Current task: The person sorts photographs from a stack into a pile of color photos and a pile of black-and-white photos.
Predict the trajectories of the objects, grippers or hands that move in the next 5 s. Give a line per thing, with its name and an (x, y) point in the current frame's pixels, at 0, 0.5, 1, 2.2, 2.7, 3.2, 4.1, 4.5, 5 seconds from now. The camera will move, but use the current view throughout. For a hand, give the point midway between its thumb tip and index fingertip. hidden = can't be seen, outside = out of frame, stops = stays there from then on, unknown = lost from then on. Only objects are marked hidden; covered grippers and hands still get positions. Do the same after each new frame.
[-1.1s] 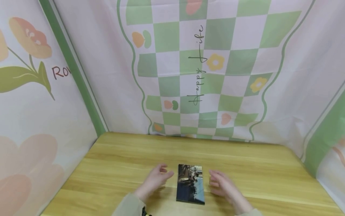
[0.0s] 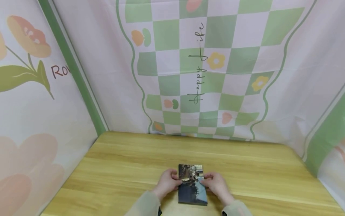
color photo of a waterfront scene: (192, 184) (192, 183) (193, 182) (196, 180) (218, 181) (234, 188) stops
left hand: (187, 178) (188, 177) (188, 177) (192, 177) (211, 178) (228, 185) (228, 186) (228, 186) (227, 183)
right hand: (209, 180) (210, 181) (211, 180) (214, 178) (234, 181) (251, 187) (252, 186) (253, 187) (251, 183)

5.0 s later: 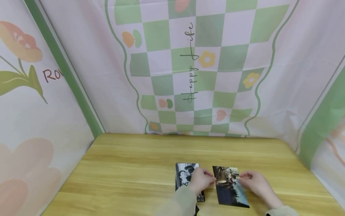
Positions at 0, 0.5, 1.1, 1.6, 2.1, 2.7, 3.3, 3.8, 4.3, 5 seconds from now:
black-and-white photo of a couple with striped shirt: (189, 182) (189, 182) (189, 182) (189, 182) (189, 181) (188, 180) (191, 180) (189, 179) (180, 180) (154, 180)
left hand: (222, 179) (209, 177) (195, 181) (185, 182) (184, 181) (184, 182) (184, 181) (184, 178) (176, 177) (151, 178)
right hand: (246, 178) (228, 175) (212, 181) (209, 185) (206, 184) (205, 184) (207, 181) (206, 181) (197, 183) (170, 186)

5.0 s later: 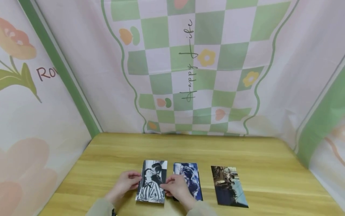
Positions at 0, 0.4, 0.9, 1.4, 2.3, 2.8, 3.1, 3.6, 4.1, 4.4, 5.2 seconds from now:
black-and-white photo of a couple with striped shirt: (153, 181) (146, 182) stops
left hand: (149, 178) (143, 180) (142, 180) (141, 181) (146, 176) (163, 180) (172, 181) (183, 184) stops
right hand: (169, 186) (163, 188) (163, 188) (163, 188) (165, 186) (178, 184) (191, 183) (204, 183) stops

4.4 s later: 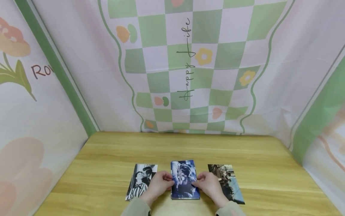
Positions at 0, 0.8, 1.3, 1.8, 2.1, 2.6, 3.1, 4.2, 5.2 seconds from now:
blue-toned color photo: (184, 179) (186, 178) (187, 176) (188, 177) (194, 176) (213, 178) (224, 182) stops
left hand: (181, 181) (181, 182) (180, 179) (183, 178) (189, 177) (208, 180) (219, 183) stops
right hand: (202, 182) (203, 180) (204, 177) (205, 178) (211, 179) (231, 182) (242, 185) stops

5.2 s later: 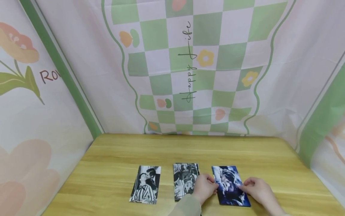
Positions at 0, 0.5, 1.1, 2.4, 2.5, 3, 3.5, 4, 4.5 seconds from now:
left hand: (224, 184) (221, 182) (204, 182) (183, 183) stops
right hand: (249, 186) (242, 182) (230, 179) (208, 185) (207, 185) (206, 185) (205, 182) stops

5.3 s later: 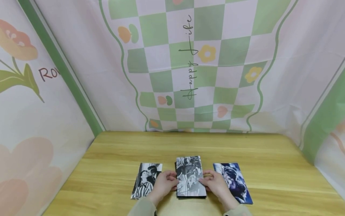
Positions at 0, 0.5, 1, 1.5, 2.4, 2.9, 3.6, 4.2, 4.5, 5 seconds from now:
black-and-white photo of a group of people: (190, 176) (187, 175) (175, 178) (156, 180) (147, 181) stops
left hand: (186, 179) (183, 177) (170, 179) (152, 181) (143, 183) (143, 184) (142, 183) (153, 181) (162, 179) (177, 179)
right hand: (208, 177) (205, 178) (193, 181) (174, 182) (164, 185) (165, 185) (165, 185) (172, 179) (179, 176) (197, 176)

